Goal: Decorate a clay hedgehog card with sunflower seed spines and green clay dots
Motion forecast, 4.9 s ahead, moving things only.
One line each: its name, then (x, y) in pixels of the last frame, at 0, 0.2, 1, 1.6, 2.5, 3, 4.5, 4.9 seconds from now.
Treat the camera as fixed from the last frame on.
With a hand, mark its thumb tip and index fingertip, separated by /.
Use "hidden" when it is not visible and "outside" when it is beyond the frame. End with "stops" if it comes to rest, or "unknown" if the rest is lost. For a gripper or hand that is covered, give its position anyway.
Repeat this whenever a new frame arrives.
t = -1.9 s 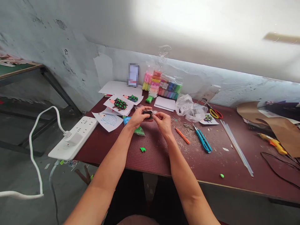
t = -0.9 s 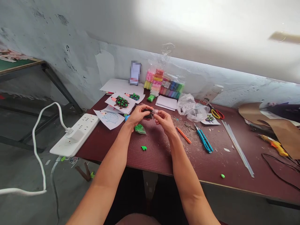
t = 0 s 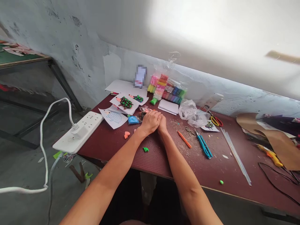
left hand: (160, 115)/(161, 115) (154, 115)/(156, 114) (153, 122)/(155, 120) (155, 123)/(157, 123) stops

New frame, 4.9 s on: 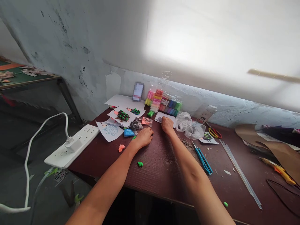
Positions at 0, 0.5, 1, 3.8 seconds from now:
white paper card: (164, 117) (162, 118) (159, 125) (154, 128)
left hand: (151, 136)/(152, 136) (153, 130)/(155, 129) (157, 125)/(154, 121) (151, 130)/(153, 129)

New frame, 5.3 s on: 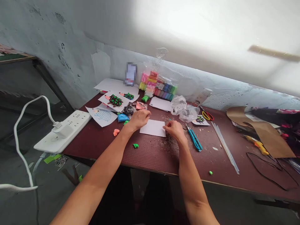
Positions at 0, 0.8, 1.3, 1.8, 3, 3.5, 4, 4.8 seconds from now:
orange pen: hidden hidden (179, 130) (177, 123) (157, 122) stops
left hand: (147, 117)/(150, 116) (153, 133)/(155, 127) (155, 134)/(158, 128) (147, 120)/(152, 118) (146, 131)/(147, 123) stops
right hand: (164, 128)/(165, 130) (171, 127)/(171, 130) (179, 130)/(178, 132) (173, 122)/(172, 118) (150, 121)/(151, 124) stops

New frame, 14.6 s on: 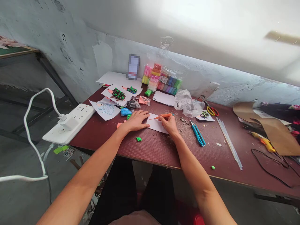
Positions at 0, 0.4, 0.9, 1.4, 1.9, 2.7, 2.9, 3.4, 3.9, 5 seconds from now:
orange pen: (163, 116) (163, 116) (163, 116) (163, 117) (163, 117) (168, 117) (169, 118) (174, 120) (173, 119) (162, 120)
right hand: (158, 115)/(158, 119) (158, 115)/(158, 119) (158, 116)/(157, 119) (159, 116)/(157, 119) (159, 116)/(157, 119) (163, 117)/(162, 119) (165, 117)/(163, 120) (169, 120)/(166, 122) (168, 119)/(166, 121) (157, 119)/(156, 120)

